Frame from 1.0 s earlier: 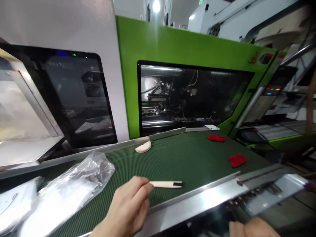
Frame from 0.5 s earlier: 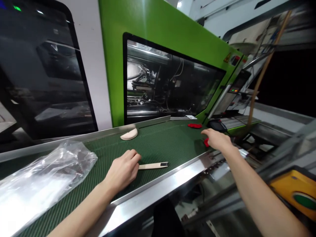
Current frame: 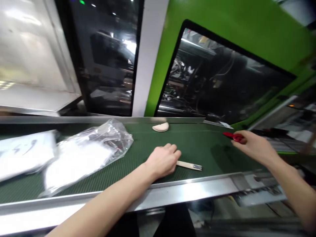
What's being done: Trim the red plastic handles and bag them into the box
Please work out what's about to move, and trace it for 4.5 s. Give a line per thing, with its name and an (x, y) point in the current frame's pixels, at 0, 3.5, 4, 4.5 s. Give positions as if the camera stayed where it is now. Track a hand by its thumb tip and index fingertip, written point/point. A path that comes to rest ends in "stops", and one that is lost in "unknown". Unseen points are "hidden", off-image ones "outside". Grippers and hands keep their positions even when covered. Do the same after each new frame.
red plastic handle: (238, 138) (184, 143) stops
wooden-handled trimming knife: (187, 165) (181, 157) stops
left hand: (173, 157)/(174, 158) (170, 149)/(173, 142) unknown
right hand: (228, 140)/(230, 136) outside outside outside

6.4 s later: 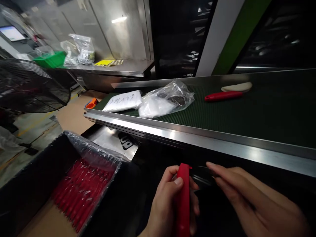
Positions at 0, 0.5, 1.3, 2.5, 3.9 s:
red plastic handle: (183, 201) (191, 207) (194, 210) (182, 181) (200, 214)
wooden-handled trimming knife: hidden (227, 188) (231, 190) (250, 208) (255, 204)
left hand: (179, 176)/(187, 177) (188, 182)/(195, 184) (187, 186)/(198, 186) (185, 155)/(187, 156) (201, 195)/(209, 194)

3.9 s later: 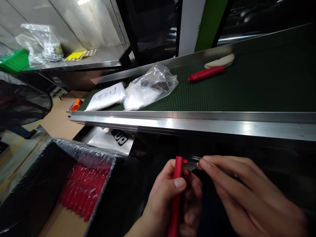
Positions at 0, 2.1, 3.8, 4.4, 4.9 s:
red plastic handle: (176, 196) (177, 219) (177, 101) (199, 95) (199, 95)
red plastic handle: (206, 74) (206, 74) (206, 74) (210, 64) (204, 117)
wooden-handled trimming knife: (230, 175) (244, 158) (307, 84) outside outside
left hand: (181, 177)/(188, 175) (179, 184)/(214, 215) (180, 99)/(174, 77) (218, 70)/(213, 63) (225, 103)/(224, 89)
right hand: (222, 180)/(203, 167) (239, 164)/(230, 153) (292, 85)/(275, 77) (290, 85)/(269, 80) (313, 81)/(296, 69)

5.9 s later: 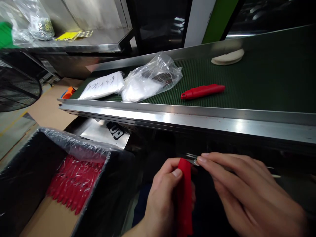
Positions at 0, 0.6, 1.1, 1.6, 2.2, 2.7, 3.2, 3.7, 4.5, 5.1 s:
red plastic handle: (185, 197) (185, 198) (178, 178) (176, 167) (186, 188) (193, 192) (199, 197) (198, 195) (197, 198) (194, 200)
wooden-handled trimming knife: (232, 169) (235, 177) (232, 198) (237, 186) (243, 173) (240, 171) (260, 159) (242, 178) (243, 171) (248, 172)
left hand: (177, 166)/(189, 171) (177, 165)/(189, 167) (174, 149)/(185, 149) (170, 140)/(179, 140) (202, 165)/(194, 159) (214, 176)/(200, 167) (220, 186)/(207, 176) (212, 187)/(214, 179) (200, 179)/(214, 184) (193, 176)/(213, 184)
right hand: (220, 176)/(201, 163) (223, 187)/(201, 173) (220, 208)/(193, 198) unknown

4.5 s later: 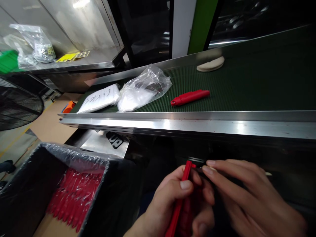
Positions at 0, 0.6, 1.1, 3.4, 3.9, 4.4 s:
red plastic handle: (182, 199) (182, 202) (172, 205) (131, 171) (134, 171) (136, 170)
wooden-handled trimming knife: (232, 171) (237, 171) (223, 167) (210, 96) (232, 103) (232, 103)
left hand: (186, 181)/(199, 184) (182, 179)/(199, 185) (173, 173)/(197, 190) (128, 151)/(134, 146) unknown
right hand: (226, 184)/(206, 175) (226, 183)/(211, 172) (217, 174)/(202, 163) (194, 92)/(191, 88) (138, 101)/(141, 98) (143, 96)/(149, 96)

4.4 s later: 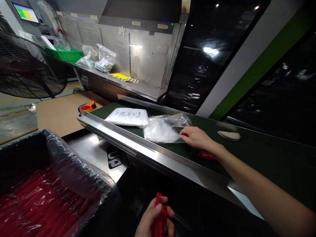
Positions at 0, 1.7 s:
red plastic handle: (159, 217) outside
small clear plastic bag: (174, 133) (192, 225)
left hand: (164, 199)/(167, 198) (186, 212)/(185, 217)
right hand: (178, 135)/(182, 137) outside

